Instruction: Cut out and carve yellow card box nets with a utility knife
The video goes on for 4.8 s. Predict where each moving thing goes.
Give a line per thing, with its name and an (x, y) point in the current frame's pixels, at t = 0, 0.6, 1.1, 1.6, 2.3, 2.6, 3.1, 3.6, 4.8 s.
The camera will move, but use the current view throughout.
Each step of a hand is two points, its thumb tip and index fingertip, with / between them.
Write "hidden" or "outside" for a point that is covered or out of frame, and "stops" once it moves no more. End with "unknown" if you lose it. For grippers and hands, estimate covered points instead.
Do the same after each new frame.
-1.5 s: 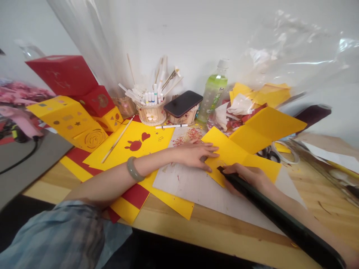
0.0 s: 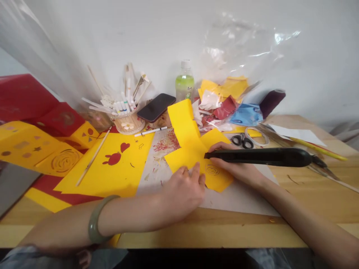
yellow card box net with rose cutout: (195, 152) (169, 175) (171, 175) (170, 174) (170, 174) (170, 176) (182, 156) (185, 154) (177, 164)
dark green utility knife: (258, 156) (268, 170) (258, 180) (254, 186) (254, 189) (256, 188) (256, 205) (236, 148) (255, 183)
left hand: (196, 184)/(200, 175) (200, 191)/(198, 188) (204, 200)/(205, 187) (202, 199)/(204, 186) (203, 197)/(204, 185) (202, 198)/(204, 186) (200, 192)/(200, 181) (199, 189)/(198, 181) (205, 157)/(209, 161)
right hand: (211, 158)/(210, 154) (212, 172)/(215, 169) (207, 176)/(208, 174) (204, 178)/(205, 178) (204, 178)/(207, 179) (203, 179)/(207, 180) (210, 183)/(208, 181) (212, 134)/(210, 132) (288, 137)/(287, 139)

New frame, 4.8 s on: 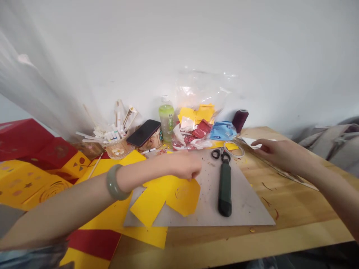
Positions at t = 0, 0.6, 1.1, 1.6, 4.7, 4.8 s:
yellow card box net with rose cutout: (163, 184) (209, 131) (192, 136) (171, 164) (187, 154) (188, 160)
black-handled scissors: (221, 153) hidden hidden (220, 149) hidden (214, 168)
left hand: (187, 174)/(191, 177) (178, 114)/(176, 102) (167, 125)/(168, 119) (165, 137)/(166, 130) (167, 129)/(166, 122) (170, 131)/(168, 126)
right hand: (253, 149)/(253, 150) (224, 152)/(225, 154) unknown

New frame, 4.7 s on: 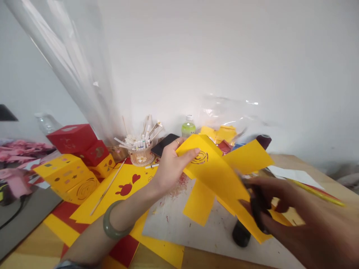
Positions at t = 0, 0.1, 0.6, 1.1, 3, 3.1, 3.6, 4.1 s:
yellow card box net with rose cutout: (218, 173) (220, 179) (223, 180) (223, 181) (216, 197) (216, 197) (216, 198) (216, 204)
black-handled scissors: hidden (240, 192) (240, 185) (241, 187) (251, 171) (251, 171) (252, 172) (253, 175)
left hand: (202, 148)/(198, 142) (204, 151)/(201, 146) (208, 154)/(204, 151) (210, 155)/(205, 152) (211, 157)/(205, 153) (210, 157)/(205, 152) (212, 158)/(208, 152) (212, 163)/(212, 157)

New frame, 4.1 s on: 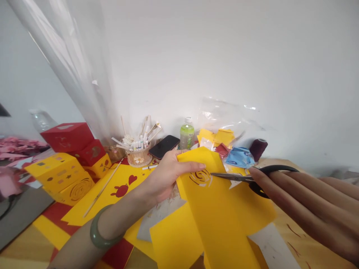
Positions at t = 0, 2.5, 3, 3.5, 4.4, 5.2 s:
yellow card box net with rose cutout: (213, 208) (193, 211) (191, 171) (196, 193) (200, 178) (192, 187)
dark green utility knife: (249, 212) (249, 212) (249, 212) (291, 204) (280, 210) (232, 189)
left hand: (210, 166)/(210, 160) (200, 173)/(209, 169) (215, 194)/(217, 206) (182, 198)/(176, 184) (182, 178)/(185, 169) (193, 234)/(203, 225)
right hand: (293, 214)/(248, 186) (259, 194)/(247, 195) (250, 205)/(242, 207) (252, 197)/(255, 202) (253, 203)/(251, 198) (210, 193)/(209, 190)

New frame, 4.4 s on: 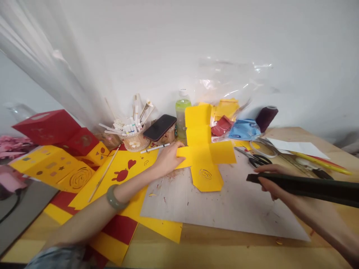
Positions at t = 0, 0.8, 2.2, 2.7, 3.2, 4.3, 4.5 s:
yellow card box net with rose cutout: (201, 155) (193, 165) (188, 172) (191, 160) (193, 158) stops
dark green utility knife: (303, 187) (250, 167) (235, 192) (245, 183) (236, 184) (219, 187) (219, 188)
left hand: (182, 158)/(185, 148) (195, 209)/(205, 200) (210, 207)/(212, 197) (203, 200)/(204, 190) (198, 195)/(199, 190) (194, 192)/(197, 187) (195, 194)/(198, 187)
right hand: (259, 176)/(257, 170) (212, 170)/(211, 167) (214, 185)/(216, 184) (217, 187)/(217, 185) unknown

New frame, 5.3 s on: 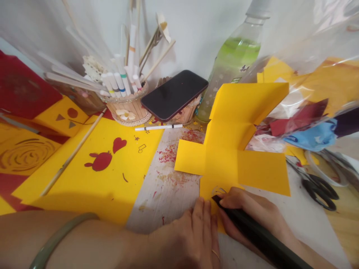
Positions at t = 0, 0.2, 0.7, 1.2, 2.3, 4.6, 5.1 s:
yellow card box net with rose cutout: (222, 164) (221, 164) (221, 164) (221, 164) (221, 164) (270, 195) (263, 194)
dark green utility knife: (259, 235) (260, 237) (263, 239) (272, 243) (288, 247) outside outside
left hand: (210, 231)/(214, 216) (211, 230)/(218, 216) (213, 234)/(218, 217) (211, 237)/(217, 217) (209, 241)/(216, 218) (208, 219)/(209, 213) (205, 221)/(209, 216)
right hand: (224, 206)/(225, 213) (224, 207)/(225, 213) (225, 208)/(227, 215) (226, 206)/(227, 214) (230, 212)/(232, 224) (244, 243)/(242, 226) (231, 234)/(230, 229)

